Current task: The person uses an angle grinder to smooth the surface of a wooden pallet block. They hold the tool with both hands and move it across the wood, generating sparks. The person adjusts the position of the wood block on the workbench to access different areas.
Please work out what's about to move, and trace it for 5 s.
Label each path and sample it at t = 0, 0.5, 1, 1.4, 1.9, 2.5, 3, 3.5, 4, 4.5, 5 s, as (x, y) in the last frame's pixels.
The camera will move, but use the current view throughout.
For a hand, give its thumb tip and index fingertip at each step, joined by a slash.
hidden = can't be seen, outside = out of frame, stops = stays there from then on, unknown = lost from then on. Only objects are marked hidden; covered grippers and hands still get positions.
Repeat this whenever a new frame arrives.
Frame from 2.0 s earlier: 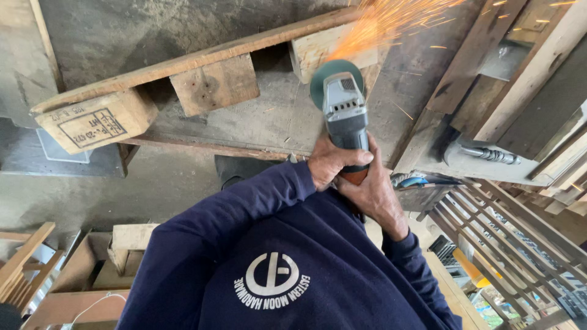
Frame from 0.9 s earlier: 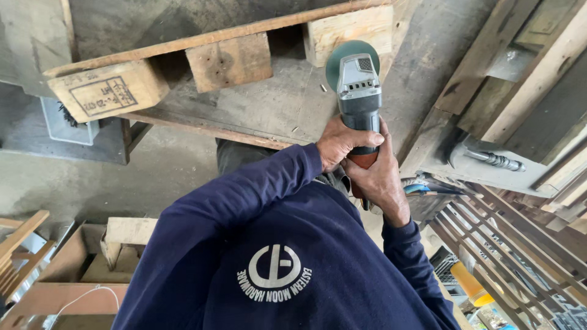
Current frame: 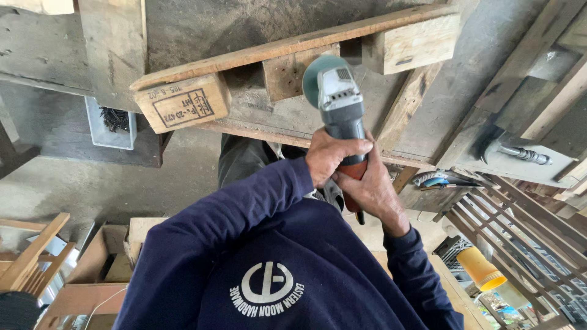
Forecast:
angle grinder with green disc: (342, 116) (332, 110) (322, 99) (304, 98) (295, 109) (346, 92) (370, 83) (293, 119) (336, 104) (340, 109) (311, 114)
left hand: (365, 147)/(365, 139) (359, 131)/(357, 124) (348, 134)/(347, 124) (330, 135)/(331, 121) (324, 134)/(326, 119) (371, 124)/(369, 113) (393, 118)/(391, 105) (321, 146)/(322, 132) (361, 137)/(362, 124) (364, 142)/(365, 130) (337, 146)/(335, 132)
right hand: (335, 175)/(364, 129) (328, 163)/(356, 118) (321, 163)/(344, 112) (306, 163)/(330, 109) (304, 164)/(326, 108) (342, 151)/(370, 101) (358, 143)/(388, 94) (301, 174)/(325, 119) (329, 163)/(361, 113) (329, 166)/(358, 120) (311, 171)/(341, 123)

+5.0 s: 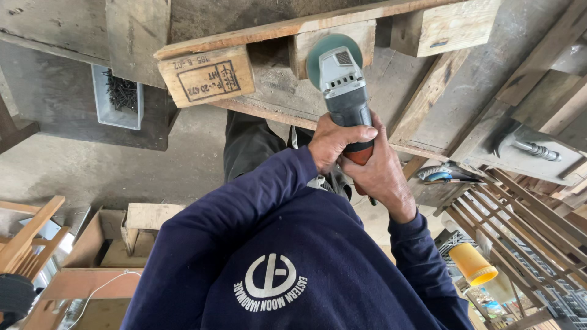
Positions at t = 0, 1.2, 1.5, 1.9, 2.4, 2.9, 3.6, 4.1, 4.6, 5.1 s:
angle grinder with green disc: (346, 99) (386, 91) (379, 109) (377, 112) (377, 108) (352, 125) (332, 122) (342, 112) (333, 108) (338, 123)
left hand: (371, 134)/(368, 119) (408, 130)/(402, 121) (406, 140)/(403, 130) (404, 144)/(399, 135) (399, 149)/(396, 138) (379, 150)/(377, 138) (357, 155)/(356, 143) (365, 148)/(365, 133) (357, 145)/(356, 128) (359, 161)/(359, 142)
right hand: (342, 159)/(375, 110) (371, 158)/(398, 116) (367, 165)/(395, 121) (367, 168)/(392, 126) (365, 174)/(393, 132) (349, 177)/(377, 131) (330, 183)/(360, 137) (337, 172)/(371, 124) (328, 167)/(360, 116) (332, 180)/(363, 133)

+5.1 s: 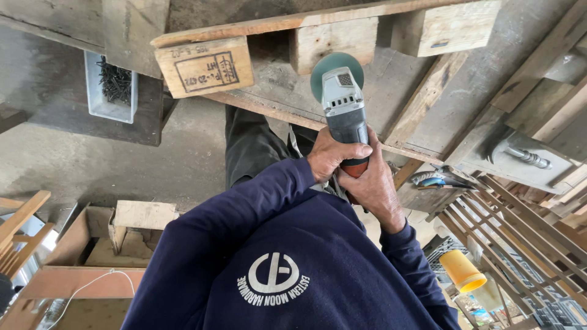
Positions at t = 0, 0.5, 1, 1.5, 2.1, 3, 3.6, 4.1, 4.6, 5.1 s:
angle grinder with green disc: (345, 114) (384, 109) (375, 124) (375, 101) (303, 48) (237, 36) (217, 36) (303, 38) (324, 61) (413, 71)
left hand: (365, 152)/(365, 134) (403, 147)/(402, 129) (397, 158)/(393, 146) (401, 138)/(396, 125) (340, 69)/(337, 52) (275, 42)/(275, 30) (257, 39)/(255, 26) (342, 51)/(337, 34) (363, 84)/(361, 69) (424, 110)/(423, 96)
right hand: (337, 170)/(369, 124) (371, 163)/(405, 122) (363, 179)/(392, 138) (369, 164)/(399, 119) (332, 111)/(335, 38) (290, 85)/(266, 17) (278, 83)/(241, 12) (346, 91)/(334, 20) (356, 120)/(361, 52) (387, 130)/(427, 86)

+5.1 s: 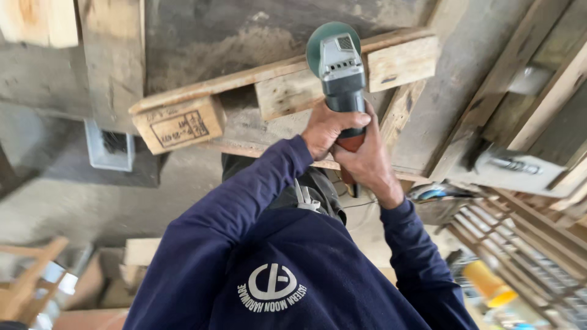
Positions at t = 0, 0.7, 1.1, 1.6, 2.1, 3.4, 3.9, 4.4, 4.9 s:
angle grinder with green disc: (342, 86) (414, 55) (423, 40) (447, 36) (455, 38) (437, 53) (380, 57) (363, 65) (375, 58)
left hand: (364, 119)/(362, 107) (412, 95)/(404, 85) (416, 77)/(407, 70) (437, 68)/(429, 64) (448, 68)/(437, 64) (426, 85)/(416, 81) (381, 94)/(374, 90) (367, 102)/(359, 99) (391, 88)/(382, 84)
right hand: (334, 147)/(360, 97) (378, 110)/(411, 74) (384, 87)/(412, 63) (402, 69)/(431, 57) (410, 66)/(432, 55) (390, 80)/(415, 72) (333, 101)/(357, 82) (333, 119)/(361, 86) (352, 113)/(373, 77)

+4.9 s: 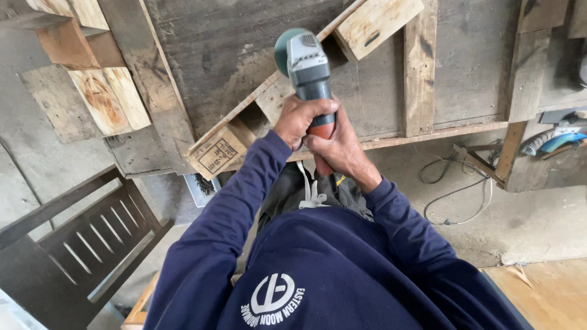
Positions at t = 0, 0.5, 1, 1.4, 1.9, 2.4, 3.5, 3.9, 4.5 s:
angle grinder with green disc: (311, 81) (273, 142) (291, 161) (281, 176) (216, 210) (209, 203) (205, 197) (201, 192) (192, 203)
left hand: (332, 102)/(333, 97) (302, 156)/(302, 149) (314, 183)/(314, 172) (302, 196)/(302, 184) (233, 224)/(235, 213) (221, 219)/(226, 209) (216, 214)/(221, 201) (213, 208)/(219, 195) (198, 215)/(203, 201)
right hand: (308, 138)/(325, 93) (298, 192)/(299, 142) (302, 211)/(315, 162) (290, 224)/(302, 177) (237, 251)/(236, 205) (225, 245)/(231, 198) (227, 240)/(223, 194) (222, 234)/(221, 187) (217, 238)/(207, 193)

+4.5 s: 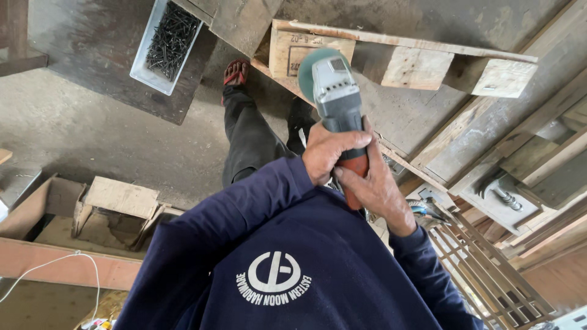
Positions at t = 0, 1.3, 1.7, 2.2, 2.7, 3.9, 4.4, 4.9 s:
angle grinder with green disc: (338, 108) (346, 112) (354, 111) (360, 102) (353, 119) (335, 115) (343, 112) (328, 113)
left hand: (364, 136)/(364, 122) (371, 136)/(370, 124) (379, 139)/(377, 128) (383, 140)/(382, 132) (378, 147)/(377, 133) (364, 147)/(366, 131) (359, 146)/(359, 132) (351, 145)/(351, 131)
right hand: (336, 168)/(368, 115) (339, 168)/(372, 118) (345, 168)/(380, 121) (352, 167)/(378, 127) (344, 174)/(378, 126) (336, 173)/(371, 126) (332, 169)/(367, 120) (324, 171)/(359, 124)

